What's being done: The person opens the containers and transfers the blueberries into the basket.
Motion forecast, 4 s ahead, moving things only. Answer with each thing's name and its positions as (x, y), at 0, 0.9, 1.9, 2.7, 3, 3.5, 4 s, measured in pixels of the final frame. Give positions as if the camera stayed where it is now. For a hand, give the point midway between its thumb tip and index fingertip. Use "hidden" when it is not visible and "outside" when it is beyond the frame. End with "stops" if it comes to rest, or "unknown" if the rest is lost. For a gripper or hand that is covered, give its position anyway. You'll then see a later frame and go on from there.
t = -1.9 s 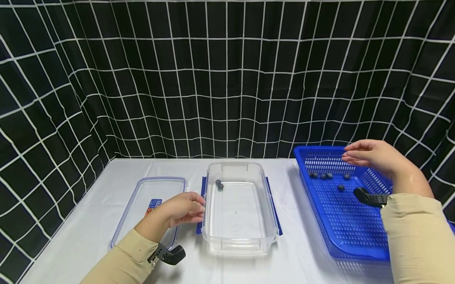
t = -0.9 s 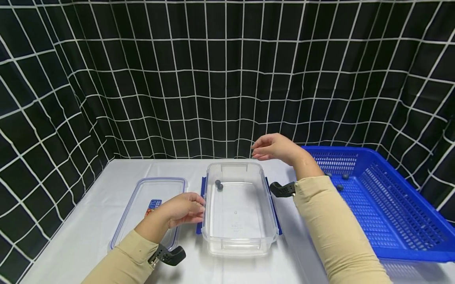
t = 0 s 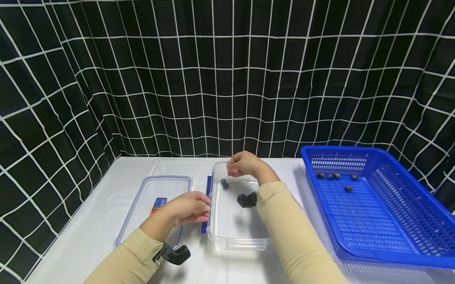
blueberry: (225, 186) (225, 186) (218, 190) (217, 179) (219, 169) (230, 154) (268, 141)
right hand: (238, 166) (236, 182) (231, 186) (230, 176) (231, 168) (241, 154) (275, 141)

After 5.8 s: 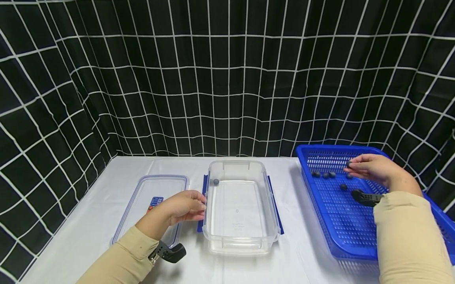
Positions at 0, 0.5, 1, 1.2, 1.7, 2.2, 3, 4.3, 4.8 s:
blueberry: (348, 164) (324, 178) stops
blueberry: (216, 181) (216, 181) (216, 181) (216, 181) (216, 181) (216, 181) (216, 181) (214, 182) (221, 225)
right hand: (347, 162) (350, 162) (344, 148) (335, 140) (294, 134) (256, 150) (230, 170) (228, 179) (229, 183)

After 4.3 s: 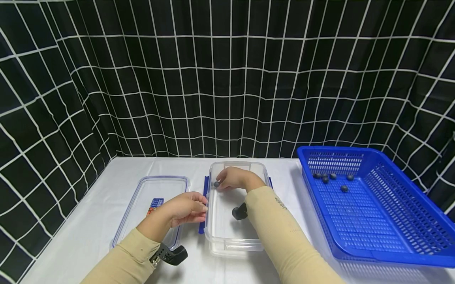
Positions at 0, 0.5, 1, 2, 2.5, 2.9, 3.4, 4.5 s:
blueberry: (217, 184) (226, 227) (226, 227) hidden hidden hidden (232, 202) hidden
right hand: (229, 180) (230, 184) (228, 186) (255, 222) (252, 233) (241, 232) (246, 196) unknown

